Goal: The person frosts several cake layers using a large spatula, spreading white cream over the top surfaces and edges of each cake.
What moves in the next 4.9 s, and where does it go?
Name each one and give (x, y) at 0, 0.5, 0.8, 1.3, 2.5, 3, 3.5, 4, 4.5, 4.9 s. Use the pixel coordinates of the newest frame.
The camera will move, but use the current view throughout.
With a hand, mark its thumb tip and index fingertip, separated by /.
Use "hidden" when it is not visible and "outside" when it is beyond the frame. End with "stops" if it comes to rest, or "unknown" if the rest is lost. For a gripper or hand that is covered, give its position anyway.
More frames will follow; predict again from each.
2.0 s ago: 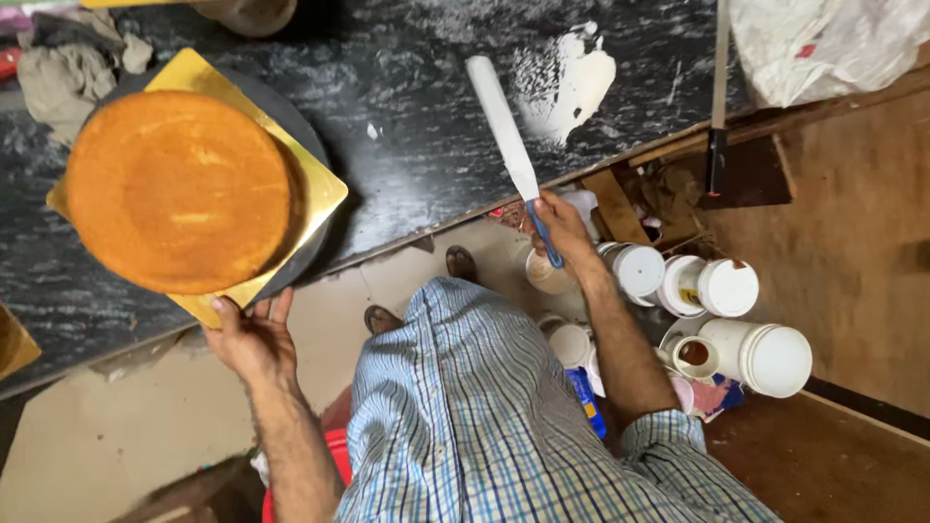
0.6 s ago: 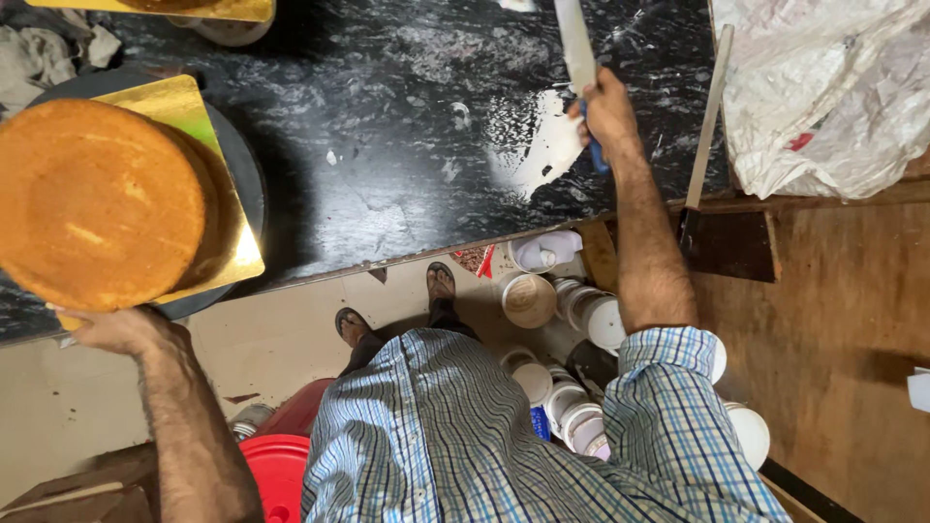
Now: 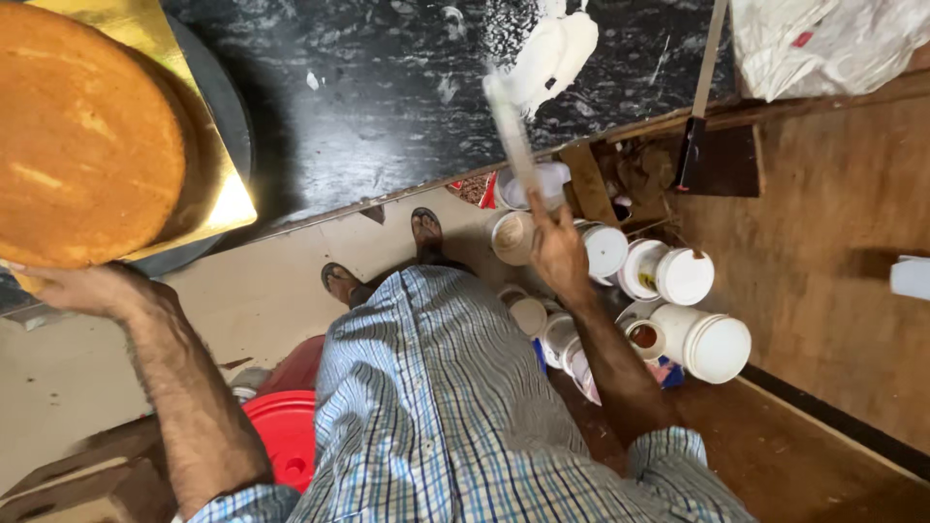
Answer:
blue-handled icing spatula: (520, 163) (547, 117) (438, 154) (105, 112) (611, 82) (339, 141) (136, 133) (180, 120) (180, 99) (143, 155)
round sponge cake on gold board: (76, 138) (60, 126) (99, 116) (71, 103) (43, 103) (83, 94) (67, 95) (65, 97) (41, 115) (69, 107)
dark round cake turntable: (116, 142) (116, 142) (116, 142) (116, 142) (116, 142) (116, 142) (116, 142) (84, 134) (55, 148) (74, 140)
left hand: (19, 261)/(21, 235) (33, 247)/(35, 228) (32, 224)/(58, 230) (47, 220)/(51, 209) (41, 239)/(47, 225) (45, 217)/(53, 207) (27, 219)/(48, 200) (172, 232)/(171, 211) (131, 257)/(108, 227) (178, 257)/(154, 212)
right hand: (557, 212)/(556, 189) (557, 163)/(556, 133) (451, 198)/(448, 158) (197, 165)/(147, 129) (598, 118)/(604, 100) (369, 167)/(361, 129) (202, 165)/(137, 132) (234, 175)/(183, 136) (232, 156)/(181, 115) (201, 194)/(141, 159)

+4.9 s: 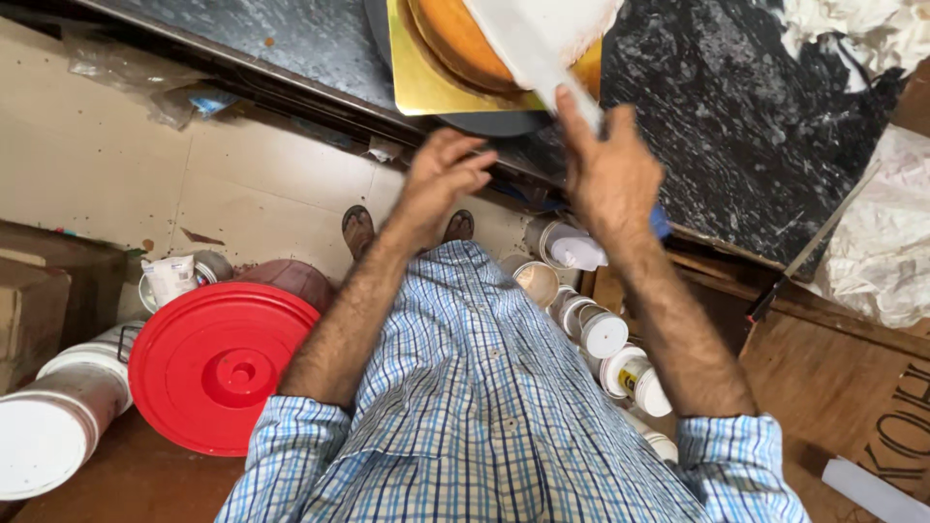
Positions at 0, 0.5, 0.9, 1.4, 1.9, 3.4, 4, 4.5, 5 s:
blue-handled icing spatula: (564, 94) (525, 101) (478, 127) (492, 80) (574, 41) (543, 119) (509, 132) outside (619, 77)
round sponge cake on gold board: (509, 17) (502, 20) (498, 6) outside outside (496, 4) (505, 0) (523, 7) (530, 21)
dark round cake turntable: (477, 36) (495, 43) (473, 25) (476, 27) (483, 29) (473, 29) (481, 29) (492, 45) (514, 64)
left hand: (473, 169)/(464, 121) (477, 170)/(464, 127) (432, 107)/(410, 89) (396, 85)/(389, 66) (391, 73)/(385, 57) (403, 100)/(399, 89) (412, 99)/(412, 86) (495, 140)/(483, 128) (380, 100)/(386, 90)
right hand: (570, 145)/(563, 97) (537, 153)/(536, 103) (521, 201)/(517, 148) (534, 138)/(520, 94) (591, 89)/(561, 48) (571, 187)/(565, 140) (547, 192)/(525, 145) (681, 25)/outside (664, 101)/(599, 83)

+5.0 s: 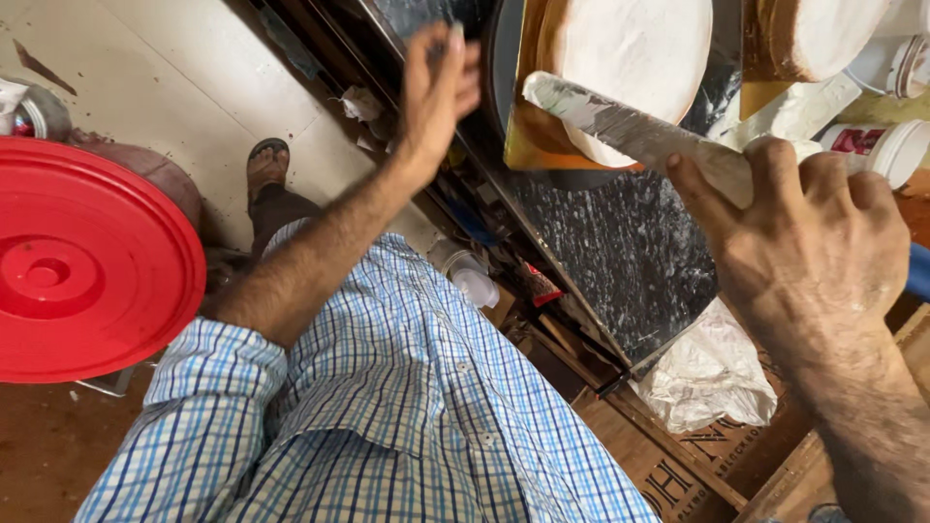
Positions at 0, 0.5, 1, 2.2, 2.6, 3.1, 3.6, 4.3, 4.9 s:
blue-handled icing spatula: (712, 167) (718, 206) (673, 148) (608, 164) (708, 113) (702, 147) (682, 310) (567, 278) (671, 161)
round sponge cake on gold board: (628, 61) (633, 38) (615, 4) (625, 19) outside outside (603, 51) (586, 35) (614, 31)
dark round cake turntable: (581, 84) (578, 54) (563, 8) (552, 29) (569, 43) (583, 26) (561, 59) (574, 72) (574, 72)
left hand: (458, 44)/(449, 31) outside outside/(453, 5) (495, 151)/(489, 114) (500, 127)/(508, 88) (446, 4)/outside (464, 2)/(463, 14) outside outside
right hand: (736, 205)/(692, 162) (731, 237)/(688, 195) (598, 212)/(618, 163) (564, 216)/(592, 163) (718, 148)/(680, 108) (720, 194)/(687, 146) (671, 337)/(677, 336) (553, 298)/(545, 287) (697, 217)/(662, 166)

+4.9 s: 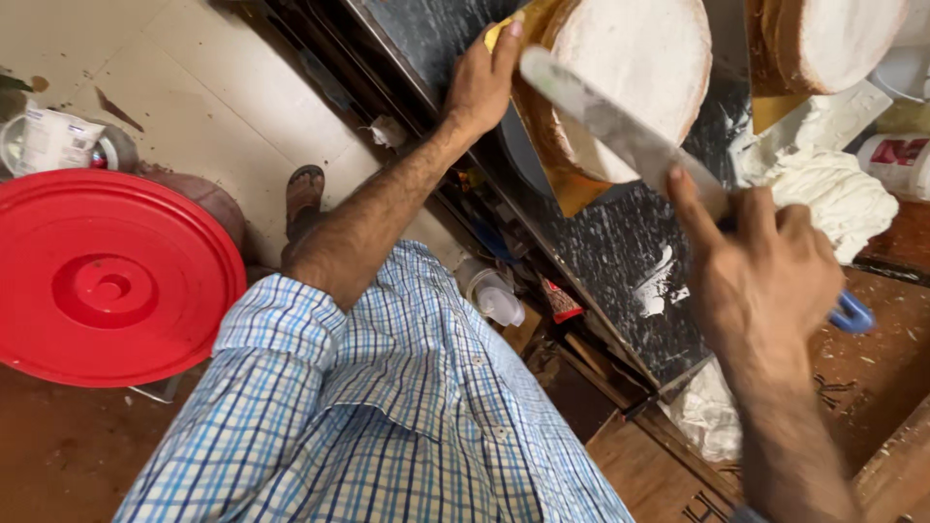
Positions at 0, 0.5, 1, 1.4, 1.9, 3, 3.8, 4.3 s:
blue-handled icing spatula: (683, 177) (703, 289) (709, 305) (709, 305) (709, 305) (709, 305) (729, 334) (791, 295)
round sponge cake on gold board: (625, 76) (625, 100) (649, 123) (653, 256) (650, 278) outside stops
round sponge cake on gold board: outside outside outside outside outside (798, 124) (860, 306) (836, 270)
dark round cake turntable: (584, 99) (584, 99) (584, 99) (584, 99) (584, 99) (584, 99) (584, 99) (542, 101)
left hand: (511, 32)/(519, 31) (501, 64)/(501, 76) (511, 127)/(507, 124) outside outside (221, 87)/(208, 29) (445, 150)/(437, 145) (445, 162)/(425, 148)
right hand: (720, 232)/(680, 187) (665, 333)/(686, 313) (633, 227)/(607, 224) (614, 312)/(609, 303) (586, 336)/(593, 320) (476, 212)/(469, 192) (652, 321)/(652, 311) (732, 276)/(740, 263)

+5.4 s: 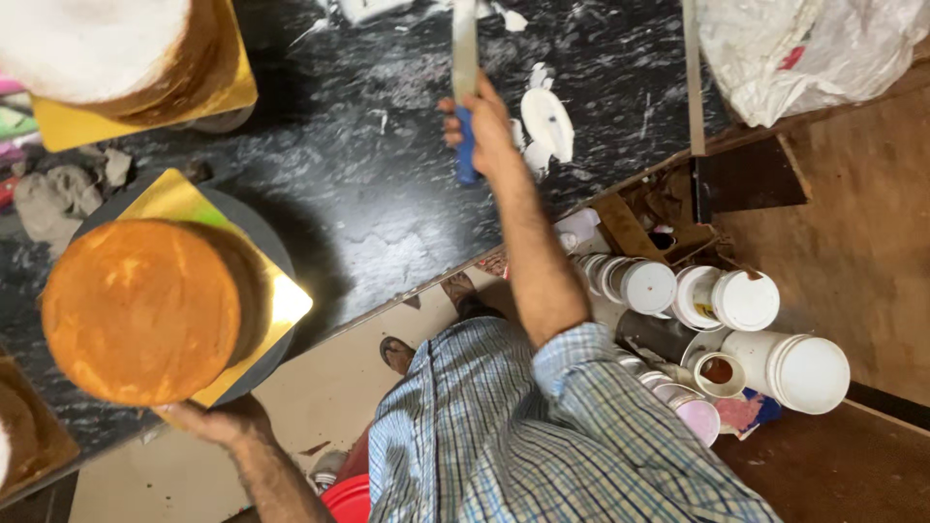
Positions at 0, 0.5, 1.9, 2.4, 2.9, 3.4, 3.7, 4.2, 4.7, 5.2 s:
blue-handled icing spatula: (465, 70) (586, 160) (428, 179) (526, 199) (482, 247) (670, 90) (530, 191) (347, 252) (228, 243) (201, 294)
round sponge cake on gold board: (142, 312) (159, 307) (175, 278) (175, 267) (173, 269) (194, 269) (189, 280) (216, 229) (186, 239) (194, 232)
dark round cake turntable: (177, 298) (208, 273) (208, 273) (208, 273) (208, 273) (208, 273) (208, 273) (208, 273) (208, 273) (202, 257)
left hand: (159, 403)/(143, 365) (160, 406)/(145, 368) (170, 388)/(175, 347) (163, 382)/(169, 339) (161, 380)/(162, 334) (174, 394)/(170, 345) (187, 391)/(169, 370) (168, 328)/(180, 302) (168, 336)/(178, 314) (267, 329)/(262, 312)
right hand: (474, 96)/(479, 67) (596, 221)/(590, 176) (464, 217)/(473, 187) (528, 226)/(531, 198) (508, 267)/(505, 268) (665, 129)/(678, 98) (557, 223)/(563, 191) (405, 278)/(396, 253) (298, 245)/(265, 218) (309, 294)/(266, 269)

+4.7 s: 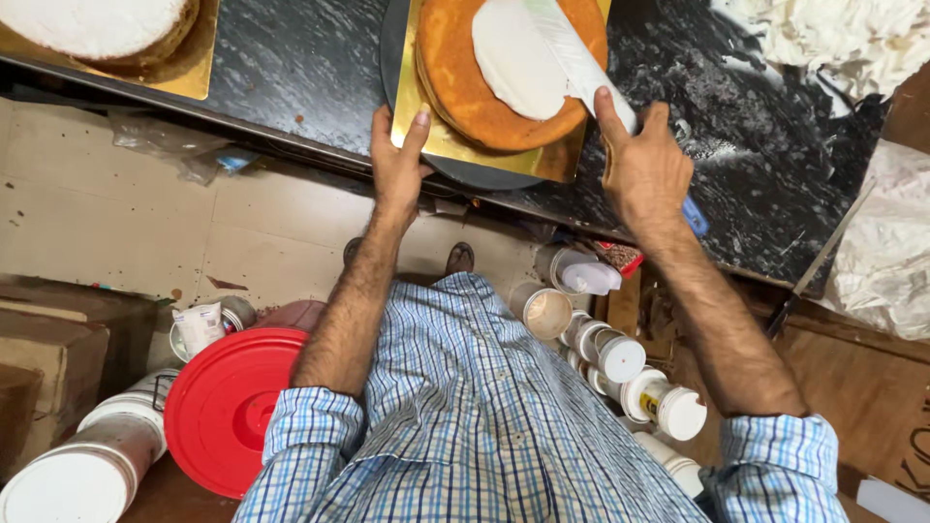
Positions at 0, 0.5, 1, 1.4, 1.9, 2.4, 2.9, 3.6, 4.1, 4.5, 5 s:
blue-handled icing spatula: (603, 99) (570, 118) (638, 111) (583, 145) (615, 143) (617, 145) (636, 149) (514, 180) (528, 141) (540, 96) (603, 125)
round sponge cake on gold board: (511, 58) (505, 57) (507, 68) (506, 67) (503, 75) (499, 76) (503, 81) (512, 71) (510, 54) (538, 51) (506, 60)
dark round cake turntable: (491, 84) (485, 80) (485, 89) (478, 81) (479, 89) (485, 90) (490, 95) (507, 88) (489, 75) (515, 78) (488, 82)
left hand: (421, 116)/(405, 103) (476, 179)/(455, 160) (420, 130)/(410, 118) (433, 142)/(421, 130) (431, 159)/(406, 123) (446, 179)/(429, 139) (446, 175)/(431, 142) (469, 175)/(453, 156) (414, 122)/(420, 116) (409, 72)/(415, 73) (400, 97)/(407, 98)
right hand: (599, 142)/(603, 102) (586, 185)/(582, 139) (628, 142)/(622, 103) (599, 188)/(577, 143) (614, 184)/(601, 138) (609, 182)/(604, 138) (624, 185)/(619, 144) (543, 239)/(540, 195) (559, 184)/(550, 151) (568, 145)/(557, 114) (617, 177)/(612, 140)

